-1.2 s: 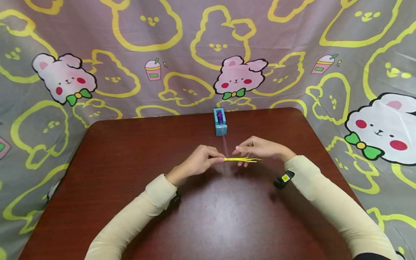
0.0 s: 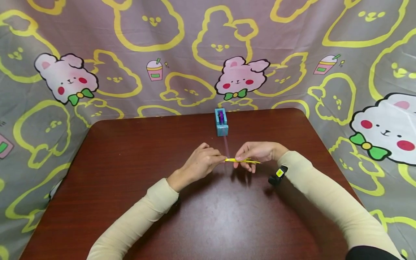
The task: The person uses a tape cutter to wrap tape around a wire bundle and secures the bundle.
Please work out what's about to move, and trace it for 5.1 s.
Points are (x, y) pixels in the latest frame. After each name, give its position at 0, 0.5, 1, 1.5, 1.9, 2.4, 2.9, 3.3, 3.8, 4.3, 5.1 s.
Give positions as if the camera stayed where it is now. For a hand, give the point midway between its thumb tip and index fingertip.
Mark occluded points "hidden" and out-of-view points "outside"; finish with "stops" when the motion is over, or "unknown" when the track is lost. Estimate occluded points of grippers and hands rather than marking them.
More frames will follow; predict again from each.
yellow wire bundle: (236, 160) (228, 157) (223, 156) (223, 158) (223, 158) (229, 153) (235, 151) (235, 154) (234, 154) (231, 153) (221, 153)
left hand: (225, 162) (226, 159) (224, 152) (224, 157) (224, 160) (222, 154) (221, 153) (222, 156) (223, 157) (222, 155) (217, 150)
right hand: (237, 164) (237, 161) (236, 159) (237, 158) (238, 158) (234, 158) (234, 148) (231, 155) (237, 160) (236, 158) (236, 156)

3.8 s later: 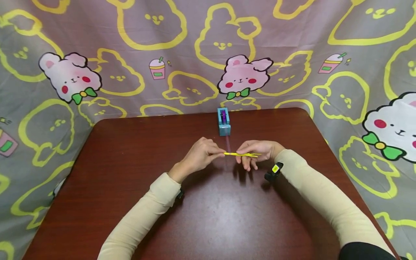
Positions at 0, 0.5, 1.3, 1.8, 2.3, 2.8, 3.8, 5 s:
yellow wire bundle: (237, 154) (233, 152) (223, 153) (225, 154) (230, 151) (236, 151) (236, 151) (223, 149)
left hand: (225, 156) (224, 154) (219, 150) (223, 155) (224, 153) (224, 151) (223, 152) (223, 147)
right hand: (239, 159) (238, 158) (238, 155) (241, 152) (237, 156) (237, 146) (238, 156) (240, 148)

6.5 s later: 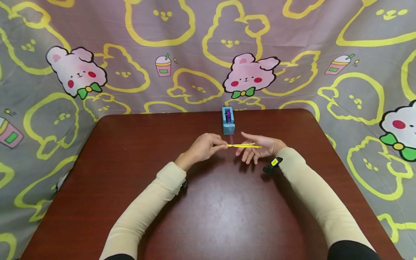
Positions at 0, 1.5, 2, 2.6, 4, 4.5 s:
yellow wire bundle: (239, 146) (229, 144) (229, 147) (233, 144) (234, 141) (230, 139)
left hand: (228, 147) (227, 143) (228, 148) (227, 145) (228, 143) (225, 133)

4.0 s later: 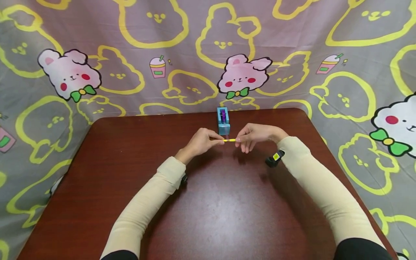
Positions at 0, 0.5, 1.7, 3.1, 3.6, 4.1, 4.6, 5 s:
left hand: (224, 142) (221, 133) (220, 137) (223, 136) (220, 135) stops

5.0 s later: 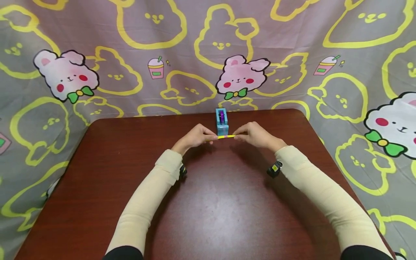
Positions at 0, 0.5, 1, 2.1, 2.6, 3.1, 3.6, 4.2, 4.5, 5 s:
left hand: (216, 139) (218, 136) (219, 136) (219, 134) (217, 133) (217, 136) (214, 131) (216, 132) (216, 132) (216, 128)
right hand: (234, 138) (235, 127) (234, 138) (237, 134) (236, 135) (236, 135) (233, 133) (231, 132) (232, 137) (235, 133)

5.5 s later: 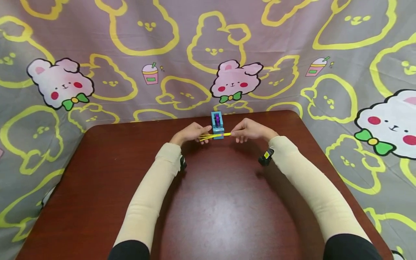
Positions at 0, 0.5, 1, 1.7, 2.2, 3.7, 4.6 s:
right hand: (231, 136) (230, 136) (231, 136) (226, 132) (225, 134) (229, 134) (222, 132)

